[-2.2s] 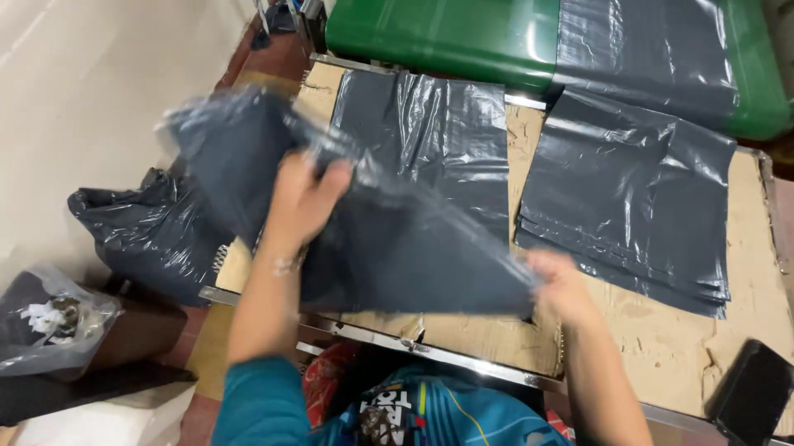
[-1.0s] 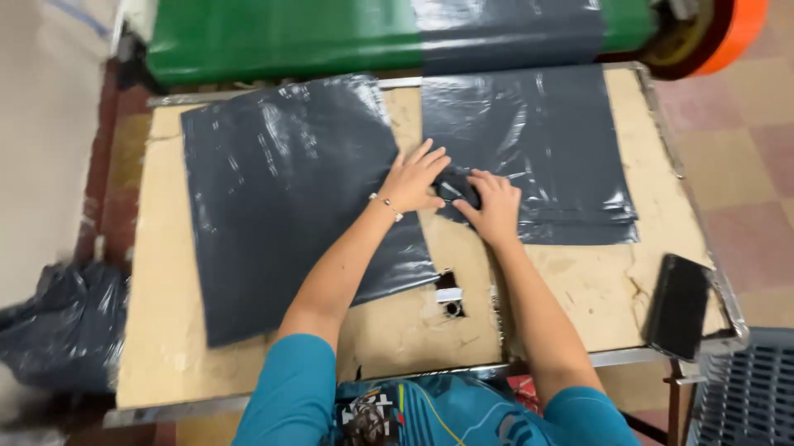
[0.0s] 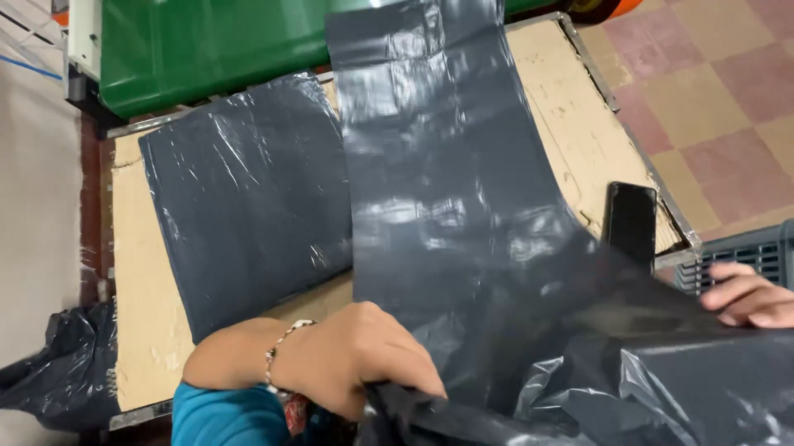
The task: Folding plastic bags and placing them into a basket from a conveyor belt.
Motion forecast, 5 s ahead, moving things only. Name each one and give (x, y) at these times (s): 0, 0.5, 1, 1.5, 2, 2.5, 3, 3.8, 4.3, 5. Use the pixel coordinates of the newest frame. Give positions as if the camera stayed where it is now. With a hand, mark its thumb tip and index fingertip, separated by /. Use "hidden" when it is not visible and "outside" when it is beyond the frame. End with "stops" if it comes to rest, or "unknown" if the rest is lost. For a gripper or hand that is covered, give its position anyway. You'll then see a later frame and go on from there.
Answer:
stack of dark gray plastic bags: (521, 322) (440, 143) (430, 153) (435, 155) (458, 178) (450, 185) (453, 190) (508, 197) (526, 199) (532, 196)
left hand: (409, 396)/(432, 406) (301, 81)/(327, 105) (350, 119)/(330, 93) (440, 174)/(436, 149) (381, 142)/(385, 130) (357, 226)/(341, 193) (364, 258)/(371, 259) (464, 178)/(464, 196) (464, 182)/(451, 180) (289, 194)/(264, 174)
right hand: (778, 350)/(755, 317) (519, 60)/(526, 53) (501, 60)/(516, 57) (485, 66)/(520, 64) (549, 128)/(558, 119) (565, 185)/(552, 165) (560, 219)/(549, 202) (533, 265)/(526, 260) (577, 241)/(596, 231) (300, 107)/(329, 86)

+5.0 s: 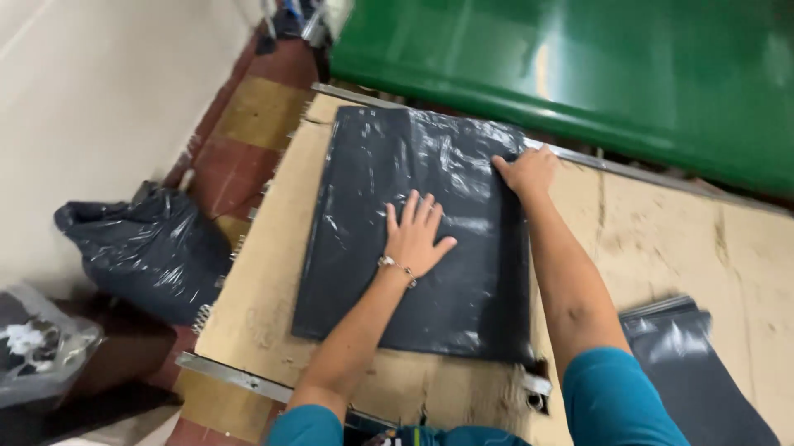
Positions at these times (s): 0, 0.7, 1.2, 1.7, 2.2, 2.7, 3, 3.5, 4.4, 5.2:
stack of dark gray plastic bags: (416, 229) (413, 281) (418, 306) (426, 299) (422, 332) (440, 314) (442, 312) outside (749, 443) outside
stack of dark gray plastic bags: (689, 378) (689, 378) (689, 378) (689, 378) (689, 378) (689, 378) (689, 378) (689, 378) (664, 382) outside
left hand: (454, 243)/(440, 210) (364, 221)/(361, 217) (374, 228)/(361, 205) (362, 306)/(341, 259) (384, 406)/(372, 397) (368, 281)/(359, 283) (390, 282)/(371, 279) (646, 376)/(620, 354) (678, 347)/(652, 316) outside/(740, 439)
right hand: (495, 160)/(530, 155) (514, 285)/(519, 271) (517, 294)/(499, 283) (476, 278)/(494, 247) (391, 432)/(393, 384) (474, 364)/(470, 353) (460, 362)/(458, 345) outside/(684, 442) outside outside

